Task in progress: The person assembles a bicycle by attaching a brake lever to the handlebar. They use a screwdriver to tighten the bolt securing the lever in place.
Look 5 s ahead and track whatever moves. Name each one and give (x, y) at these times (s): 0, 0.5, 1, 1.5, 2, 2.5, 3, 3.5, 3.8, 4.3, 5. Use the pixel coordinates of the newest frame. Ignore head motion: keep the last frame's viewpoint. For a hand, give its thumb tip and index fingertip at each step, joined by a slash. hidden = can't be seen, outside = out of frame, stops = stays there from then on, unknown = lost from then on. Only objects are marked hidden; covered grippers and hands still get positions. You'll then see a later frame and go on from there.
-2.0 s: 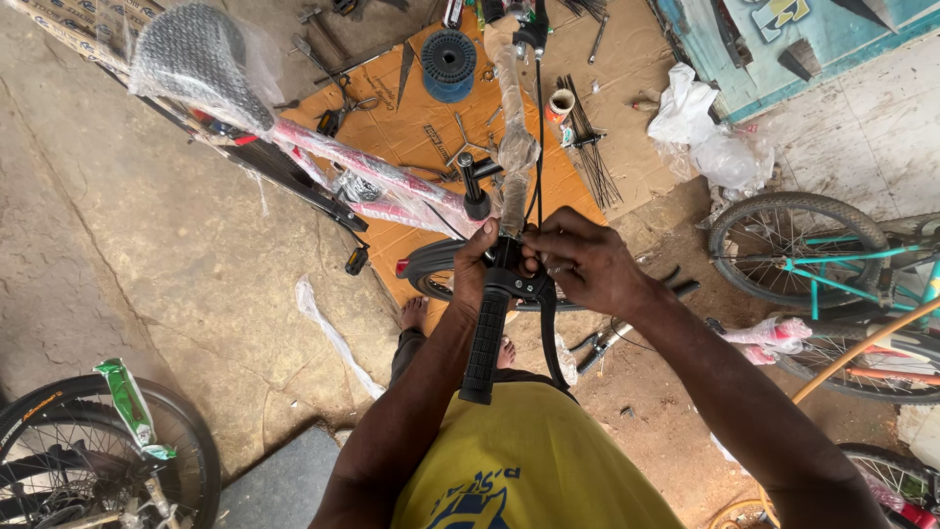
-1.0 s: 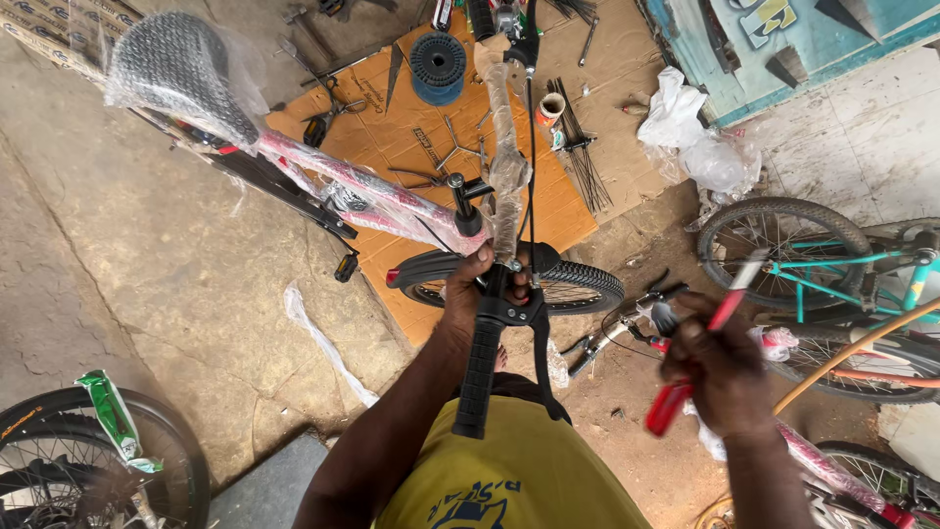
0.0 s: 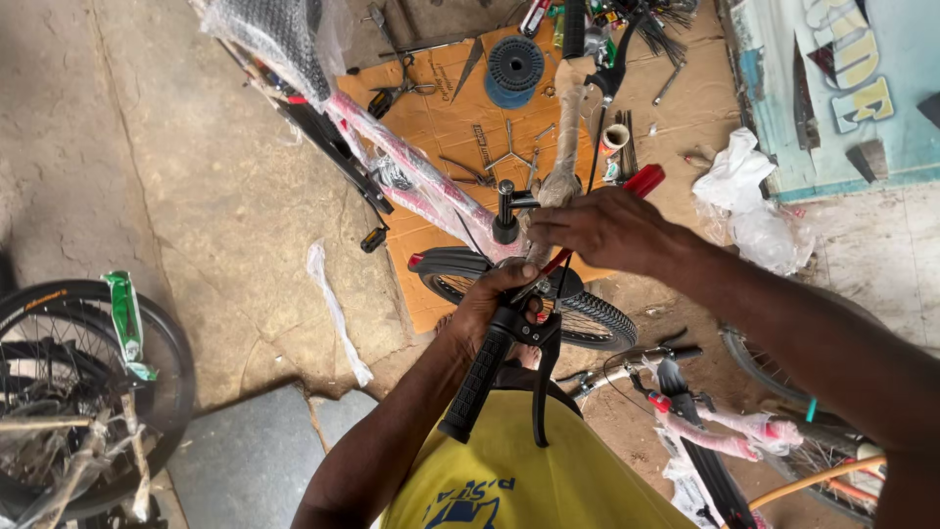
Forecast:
red screwdriver: (602, 216) (611, 267) (581, 294) (601, 287) stops
left hand: (532, 265)/(539, 266) (535, 278)/(540, 279) (533, 264)/(543, 266) (514, 259)/(543, 266) (539, 264)/(543, 271) (544, 256)/(535, 264) (539, 257)/(550, 275) (540, 260)/(552, 273) (543, 259)/(550, 276) (546, 260)/(554, 269) (551, 268)/(552, 276)
right hand: (576, 221)/(533, 227) (584, 272)/(577, 259) (556, 306)/(578, 307) (558, 297)/(560, 292) (552, 278)/(558, 284) (549, 279)/(557, 286) (546, 276)/(560, 291) (553, 278)/(559, 283) (555, 276)/(562, 283) (557, 281)/(563, 283) (554, 288)/(560, 290)

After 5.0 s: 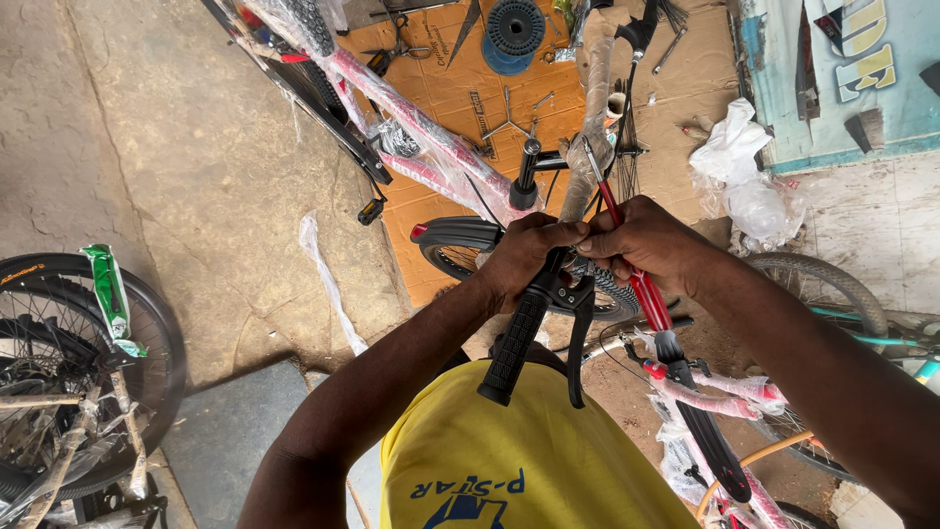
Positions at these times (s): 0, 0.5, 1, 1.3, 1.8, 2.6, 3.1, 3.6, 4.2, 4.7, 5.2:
red screwdriver: (629, 247) (636, 240) (632, 246) (633, 243) (627, 353) (782, 227) (736, 189) (721, 193) (689, 198) (690, 226) (708, 253)
left hand: (581, 224)/(577, 236) (580, 223)/(580, 235) (583, 222)/(581, 238) (584, 233)/(576, 242) (579, 246)/(570, 251) (578, 237)/(569, 246) (577, 235)/(574, 249) (575, 235)/(569, 251) (572, 235)/(566, 250) (566, 230)/(562, 236) (531, 214)/(545, 218)
right hand: (581, 247)/(586, 250) (587, 245)/(593, 245) (582, 248)/(594, 253) (584, 253)/(591, 248) (607, 388)/(615, 348) (883, 208)/(924, 161) (755, 171)/(850, 103) (731, 185)/(808, 108) (657, 179)/(708, 113) (712, 175)/(753, 200) (746, 259)/(786, 251)

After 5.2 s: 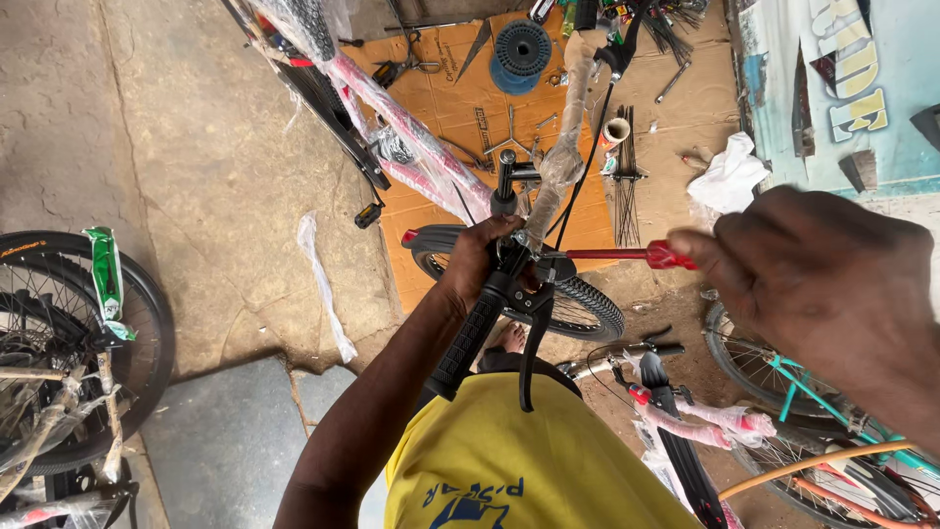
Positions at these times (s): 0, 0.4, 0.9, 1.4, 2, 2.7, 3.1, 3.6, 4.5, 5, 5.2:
red screwdriver: (664, 256) (660, 273) (683, 300) (693, 291) (686, 309) (673, 317) (662, 305) (663, 309) (667, 316) (655, 310) (650, 306)
pink plastic-wrapped bicycle: (501, 209) (497, 215) (492, 223) (496, 220) (496, 233) (490, 215) (494, 217) (497, 219) stops
left hand: (508, 219)/(524, 224) (505, 224)/(519, 235) (509, 246)/(526, 250) (514, 249)/(532, 254) (518, 250)/(534, 257) (523, 244)/(530, 256) (512, 244)/(522, 250) (510, 254)/(511, 259) (518, 262)/(514, 267) (505, 251)/(508, 255) (500, 248)/(500, 255)
right hand: (698, 261)/(736, 255) (688, 308)/(677, 295) (714, 325)/(708, 297) (707, 325)/(690, 288) (726, 312)/(731, 306) (721, 361)/(686, 308) (699, 309)/(713, 292) (713, 290)/(713, 279) (719, 322)/(714, 283) (691, 319)/(676, 298) (684, 323)/(675, 283)

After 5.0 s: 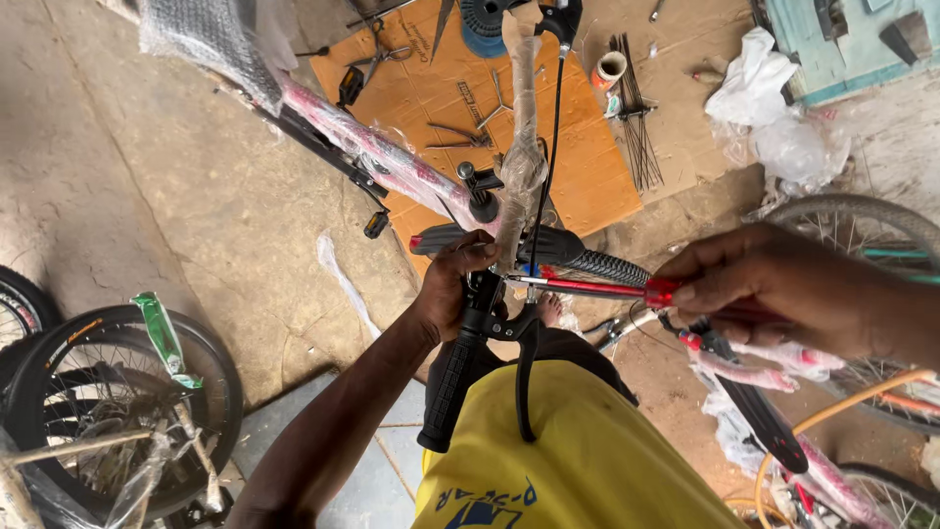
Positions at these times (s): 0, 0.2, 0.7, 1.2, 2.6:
red screwdriver: (654, 292) (640, 294) (658, 321) (635, 299) (647, 305)
right hand: (691, 298)/(676, 276) (680, 307)/(663, 266) (690, 342)/(674, 333) (667, 310)/(669, 283) (693, 339)/(694, 309)

